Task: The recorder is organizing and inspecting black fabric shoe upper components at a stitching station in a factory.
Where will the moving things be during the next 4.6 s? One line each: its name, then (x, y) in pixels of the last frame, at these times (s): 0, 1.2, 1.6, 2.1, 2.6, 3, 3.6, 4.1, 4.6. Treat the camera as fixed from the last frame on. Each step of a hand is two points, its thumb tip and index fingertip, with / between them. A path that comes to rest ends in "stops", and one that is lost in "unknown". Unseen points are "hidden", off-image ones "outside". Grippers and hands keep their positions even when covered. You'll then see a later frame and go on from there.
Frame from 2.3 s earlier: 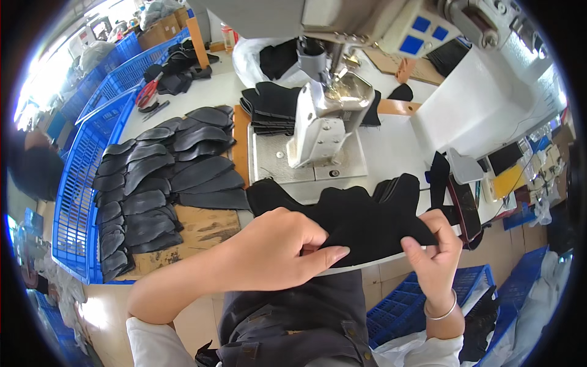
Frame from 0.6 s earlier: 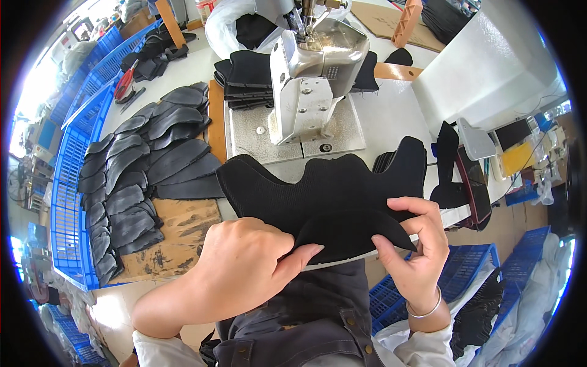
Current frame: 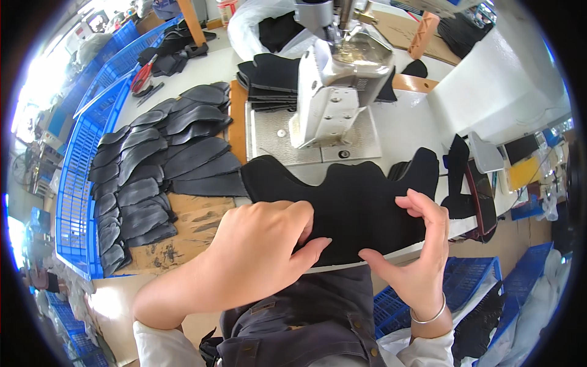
black fabric shoe upper panel: (344, 206) (344, 206) (344, 206) (344, 206) (344, 206) (344, 206) (344, 206) (344, 206) (167, 113)
left hand: (320, 241)/(288, 240) (353, 285)/(364, 237) (352, 273)/(369, 229) unknown
right hand: (369, 251)/(409, 195) (403, 217)/(402, 199) (391, 235)/(404, 213) (394, 234)/(400, 198) (404, 233)/(394, 193) (403, 237)/(397, 197) (401, 245)/(401, 203) (404, 247)/(406, 207) (417, 241)/(419, 217)

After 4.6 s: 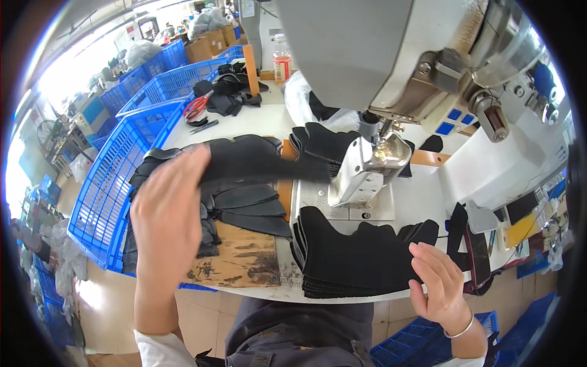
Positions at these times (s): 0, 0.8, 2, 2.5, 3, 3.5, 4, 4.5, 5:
black fabric shoe upper panel: (252, 165) (327, 141) stops
small black reinforcement patch: (252, 145) (244, 145) (369, 248) (370, 269) (369, 271) (368, 271) (362, 274) (375, 269) (374, 273)
left hand: (200, 190)/(212, 153) (239, 170)/(229, 155) (360, 235)/(347, 217) (350, 277)/(326, 268) (349, 279)/(328, 265) (349, 275)/(325, 263) (340, 272)/(321, 265) (351, 314)/(371, 274) (344, 313)/(375, 283)
right hand: (412, 281)/(414, 261) (420, 286)/(417, 277) (375, 292)/(378, 237) (383, 283)/(392, 267) (381, 286)/(392, 267) (377, 288)/(394, 265) (376, 287)/(393, 265) (388, 274)/(403, 266) (400, 276)/(413, 274)

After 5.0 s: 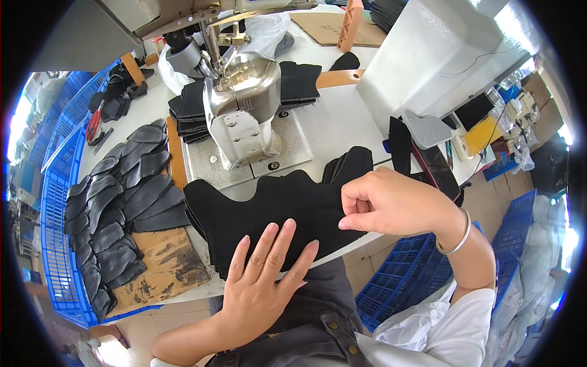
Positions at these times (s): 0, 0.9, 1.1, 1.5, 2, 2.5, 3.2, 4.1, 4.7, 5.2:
black fabric shoe upper panel: (280, 209) (270, 223) (99, 188) (192, 90) (193, 95) stops
small black reinforcement patch: (307, 233) (300, 243) hidden hidden hidden hidden hidden hidden hidden hidden
small black reinforcement patch: (147, 134) (147, 134) (147, 134) (147, 134) (159, 135) (156, 132) (231, 246) (311, 230) (307, 236) (300, 233)
left hand: (296, 284)/(314, 244) (265, 260)/(249, 218) (98, 210)/(96, 167) (231, 105)/(242, 78) (142, 135)/(137, 137) (144, 127)/(141, 127) (232, 224)/(227, 215) (296, 248)/(264, 240) (297, 251)/(258, 242) (280, 249)/(251, 239)
right hand: (342, 227)/(359, 220) (341, 223)/(323, 200) (334, 251)/(308, 227) (327, 254)/(304, 240) (369, 257)/(356, 242) (372, 257)/(358, 241) (288, 201)/(257, 238) (328, 245)/(329, 217) (322, 249)/(327, 221) (314, 254)/(323, 215)

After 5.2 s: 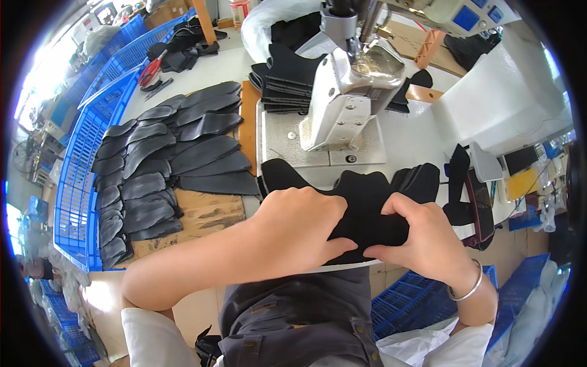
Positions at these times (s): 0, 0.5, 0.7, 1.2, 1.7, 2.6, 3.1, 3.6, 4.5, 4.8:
black fabric shoe upper panel: (360, 202) (360, 202) (360, 202) (360, 202) (360, 202) (360, 202) (227, 150) (319, 66) (302, 62) (302, 62)
small black reinforcement patch: (209, 124) (209, 124) (209, 124) (209, 124) (209, 124) (209, 124) hidden hidden (210, 123) (191, 120)
left hand: (345, 242)/(318, 225) (332, 237)/(310, 227) (332, 242)/(310, 230) (356, 278)/(363, 230) (345, 278)/(375, 242) (333, 271)/(334, 224) (170, 175)/(193, 115) (307, 88)/(317, 54) (206, 118)/(203, 118) (190, 111)/(190, 113)
right hand: (372, 255)/(390, 219) (373, 254)/(394, 219) (372, 256)/(394, 220) (388, 238)/(404, 223) (404, 234)/(415, 233) (391, 260)/(395, 212) (419, 240)/(425, 212) (403, 264)/(400, 253) (420, 268)/(415, 261) (420, 272)/(417, 265)

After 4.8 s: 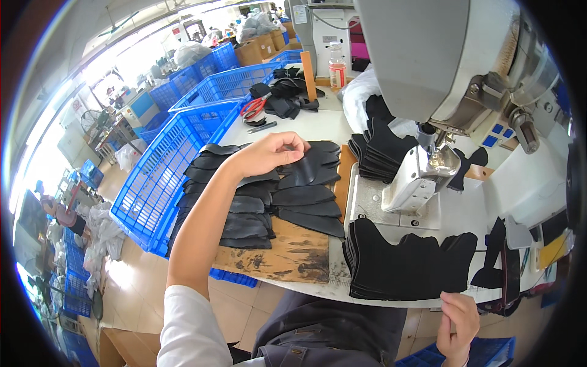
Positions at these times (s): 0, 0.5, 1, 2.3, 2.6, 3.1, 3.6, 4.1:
small black reinforcement patch: (305, 169) (399, 308) (420, 279) (418, 276) (412, 274) (410, 277) (419, 279) (418, 278)
left hand: (302, 161)/(300, 162) (387, 325)/(398, 320) (408, 285)/(391, 276) (399, 289)/(391, 268) (390, 284)/(374, 271) (388, 284)/(373, 273) (390, 316)/(410, 279) (383, 308)/(412, 287)
right hand: (446, 314)/(445, 306) (424, 293)/(398, 292) (427, 289)/(436, 274) (416, 297)/(430, 263) (414, 295)/(427, 260) (415, 297)/(428, 261) (438, 283)/(444, 268) (438, 284)/(446, 271)

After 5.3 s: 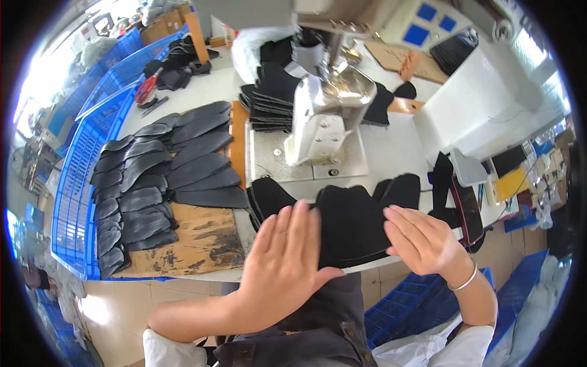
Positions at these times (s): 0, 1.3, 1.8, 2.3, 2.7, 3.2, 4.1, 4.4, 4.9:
black fabric shoe upper panel: (344, 223) (281, 82) stops
small black reinforcement patch: hidden (207, 144) (153, 147) (175, 143) (104, 172) (300, 235) (337, 245) (336, 246) (327, 246)
left hand: (317, 266)/(306, 219) (229, 138)/(219, 132) (140, 133)/(142, 139) (174, 129)/(172, 137) (88, 173)/(97, 175) (239, 221)/(228, 217) (308, 257)/(289, 258) (307, 259)/(291, 260) (303, 254)/(287, 254)
right hand: (384, 250)/(390, 223) (408, 272)/(404, 263) (395, 273)/(390, 265) (215, 177)/(203, 131) (224, 185)/(210, 132) (335, 269)/(337, 244) (362, 254)/(374, 235) (362, 253)/(375, 236) (353, 262)/(373, 227)

